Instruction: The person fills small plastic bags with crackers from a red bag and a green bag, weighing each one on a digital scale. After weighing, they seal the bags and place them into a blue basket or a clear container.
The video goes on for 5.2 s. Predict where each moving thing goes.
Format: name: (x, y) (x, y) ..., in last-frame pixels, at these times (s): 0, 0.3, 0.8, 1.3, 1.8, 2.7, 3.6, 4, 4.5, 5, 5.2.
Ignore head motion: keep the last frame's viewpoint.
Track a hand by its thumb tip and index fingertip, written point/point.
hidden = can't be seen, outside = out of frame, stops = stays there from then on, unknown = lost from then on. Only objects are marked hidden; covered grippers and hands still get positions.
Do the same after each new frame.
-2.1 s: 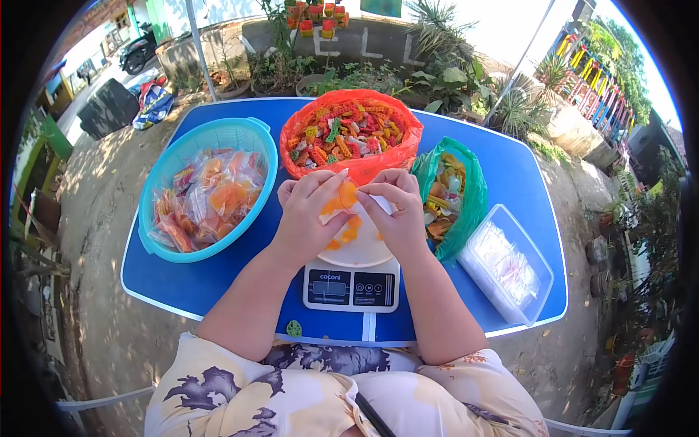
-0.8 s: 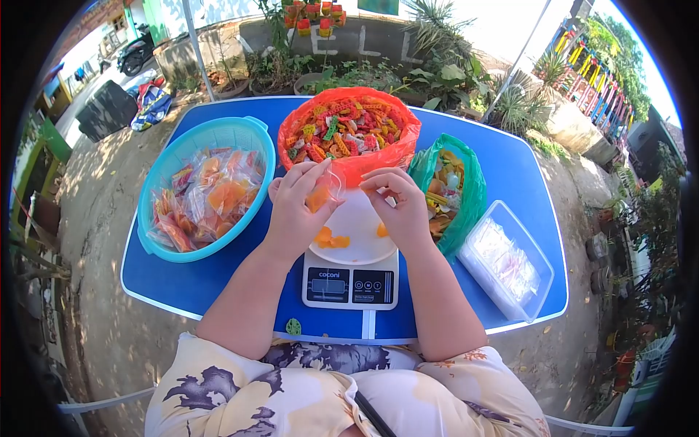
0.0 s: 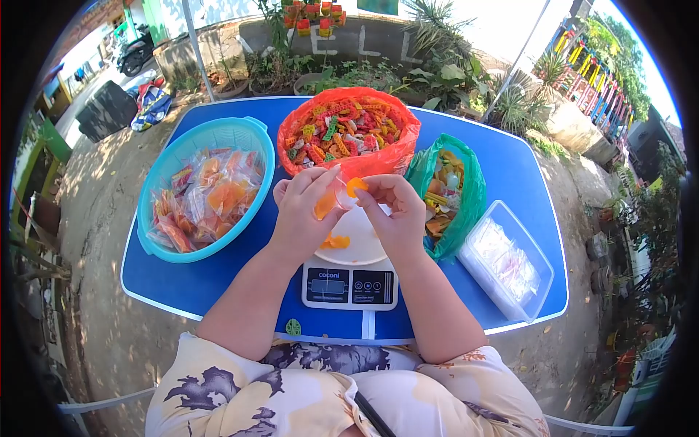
small clear zip bag for round crackers: (331, 200) (332, 200) (320, 186) (318, 179) (325, 187) (323, 189) (325, 190) (325, 190) (329, 196) (334, 202) (336, 203)
round orange cracker: (327, 239) (327, 239) (327, 239) (335, 221) (364, 178) hidden hidden hidden hidden hidden hidden
round orange cracker: (329, 243) (329, 243) (329, 243) (329, 243) (329, 243) (343, 225) (374, 179) (377, 179) (374, 178) (351, 191) (346, 200)
left hand: (343, 210)/(337, 169) (343, 212)/(340, 171) (337, 198)/(320, 157) (338, 194)/(315, 155) (345, 206)/(324, 158) (337, 200)/(324, 159) (340, 200)/(324, 158) (340, 201)/(324, 159) (346, 210)/(333, 164) (351, 218)/(341, 168) (352, 220)/(345, 172)
right hand: (357, 194)/(366, 182) (355, 197)/(363, 189) (345, 214)/(352, 205) (344, 225)/(341, 217) (370, 185)/(372, 173) (345, 233)/(346, 220) (373, 190)/(379, 184) (378, 187)/(385, 180) (380, 177)/(379, 166) (360, 197)/(364, 189) (353, 201)/(357, 193)

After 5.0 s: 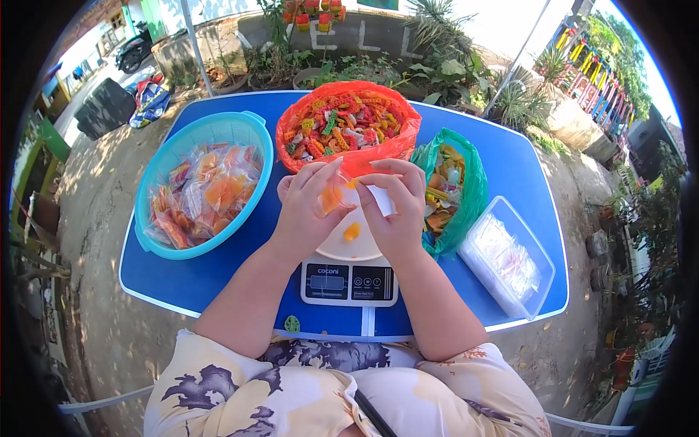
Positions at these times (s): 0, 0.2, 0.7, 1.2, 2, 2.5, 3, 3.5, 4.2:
small clear zip bag for round crackers: (333, 196) (336, 197) (334, 200) (317, 178) (324, 207) (329, 213) (329, 210) (329, 204) (331, 199)
round orange cracker: (352, 232) (352, 232) (352, 232) (351, 223) (368, 169) (353, 188) (348, 189) hidden hidden
round orange cracker: (382, 225) (382, 225) (382, 225) (382, 225) (382, 225) (382, 225) (382, 225) (352, 212) (366, 171)
left hand: (351, 212)/(341, 162) (351, 214)/(345, 166) (349, 214)/(344, 166) (330, 178)/(320, 154) (315, 168)/(343, 171) (321, 172)/(357, 193) (321, 172)/(356, 180) (319, 170)/(347, 170) (352, 204)/(343, 163)
right hand: (360, 191)/(364, 183) (353, 195)/(357, 186) (353, 196)/(351, 186) (347, 236)/(349, 221) (375, 177)/(370, 162) (365, 189)/(363, 177) (366, 186)/(367, 181) (356, 214)/(358, 202) (375, 181)/(377, 171)

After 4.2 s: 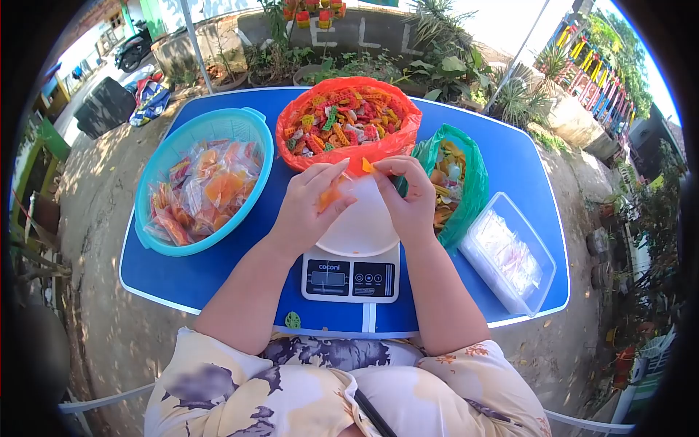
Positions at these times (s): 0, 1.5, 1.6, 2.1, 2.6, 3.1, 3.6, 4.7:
small clear zip bag for round crackers: (332, 194) (354, 198) (352, 195) (363, 202) (376, 199) (345, 198) (351, 201) (358, 191)
left hand: (353, 199)/(344, 159) (338, 183)/(338, 176) (336, 180)/(335, 174) (322, 170)/(326, 156) (327, 173)/(335, 158) (331, 181)/(333, 182) (343, 191)/(343, 187) (302, 161)/(307, 143)
right hand: (375, 176)/(378, 166) (361, 176)/(363, 163) (357, 181)/(358, 168) (369, 177)/(370, 177) (368, 176)/(370, 175) (356, 187)/(360, 184) (354, 192)/(358, 185) (373, 172)/(393, 151)

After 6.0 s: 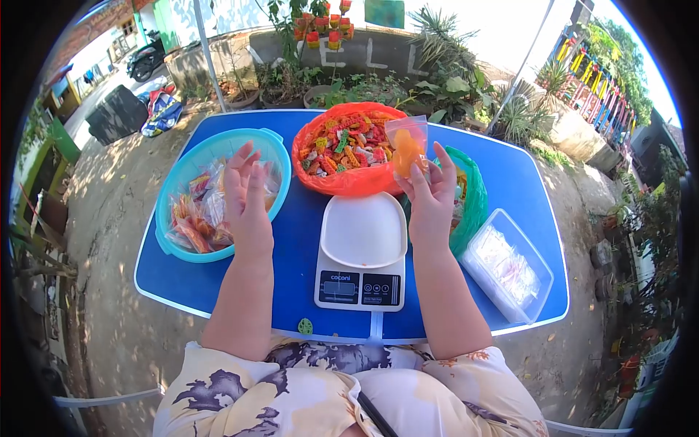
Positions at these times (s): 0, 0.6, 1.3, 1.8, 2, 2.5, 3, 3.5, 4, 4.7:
small clear zip bag for round crackers: (407, 147) (251, 196) stops
white lattice cracker: hidden hidden hidden hidden hidden hidden (356, 157) (357, 158) (368, 138) (340, 240)
left hand: (253, 166)/(250, 146) (196, 206)/(167, 189) (361, 198)/(343, 163) (347, 201)/(348, 192) (333, 191)/(338, 189) (335, 191)/(337, 191) (334, 192)/(338, 191) (333, 192)/(337, 192) (333, 191)/(336, 192) (315, 183)/(313, 166)
right hand: (415, 166)/(427, 146) (268, 246)/(264, 212) (432, 189)/(439, 174) (342, 171)/(353, 157) (336, 178)/(339, 166) (359, 145)/(357, 142) (356, 144)/(357, 144) (360, 159)/(367, 153) (365, 129)/(362, 128) (328, 172)/(338, 165)

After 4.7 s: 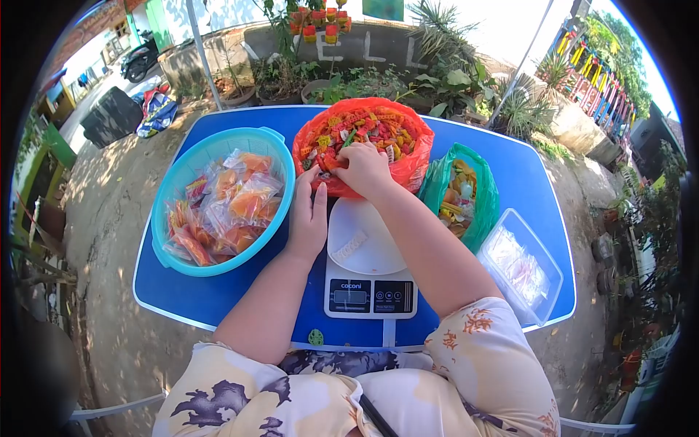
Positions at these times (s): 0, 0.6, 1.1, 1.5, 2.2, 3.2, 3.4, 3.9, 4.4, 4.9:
red lattice cracker: hidden (379, 170) (377, 229) stops
orange lattice cracker: hidden (364, 162) (369, 238) stops
green lattice cracker: hidden hidden hidden hidden hidden hidden hidden (368, 192) (353, 209) (353, 209)
left hand: (320, 186)/(317, 167) (334, 192)/(330, 172) (335, 192)/(332, 174) (339, 194)/(346, 189) (334, 191)/(344, 192) (331, 190)/(345, 192) (332, 190)/(344, 193) (333, 191)/(346, 193) (335, 193)/(344, 189) (433, 248)/(437, 221)
right hand: (333, 172)/(343, 165) (371, 164)/(368, 171) (384, 169)/(388, 169) (363, 161)/(360, 153) (365, 162)/(361, 160) (386, 157)/(383, 148) (359, 171)/(351, 166) (372, 184)/(372, 174) (454, 228)/(452, 217) (493, 269)/(494, 260)

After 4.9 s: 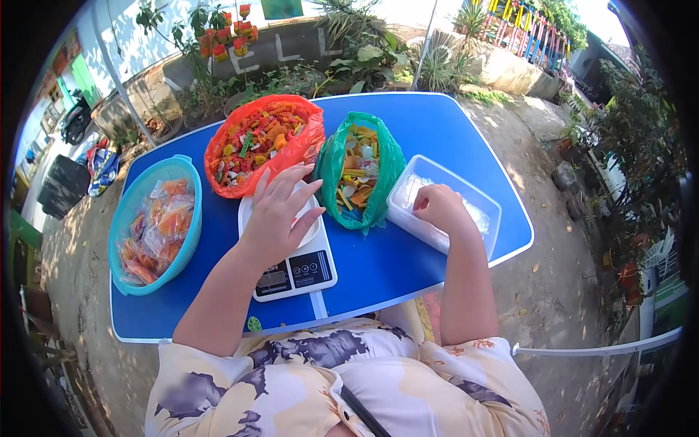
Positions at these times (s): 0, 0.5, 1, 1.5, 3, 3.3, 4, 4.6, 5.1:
small empty clear zip bag: hidden (426, 187) (279, 181) (257, 194) (254, 189) (258, 189) (268, 191) (267, 194) (257, 195)
left hand: (318, 210)/(317, 184) (359, 224)/(360, 186) (276, 205)/(273, 192) (270, 210)/(247, 166) (266, 205)/(241, 168) (266, 206)/(244, 169) (277, 216)/(264, 178) (276, 213)/(258, 176) (266, 205)/(250, 175)
right hand: (417, 217)/(416, 209) (417, 180)/(421, 181) (286, 175)/(285, 169) (261, 185)/(265, 182) (270, 190)/(262, 182) (271, 194)/(262, 182) (273, 196)/(267, 192) (269, 185)/(279, 176) (261, 195)/(259, 188)

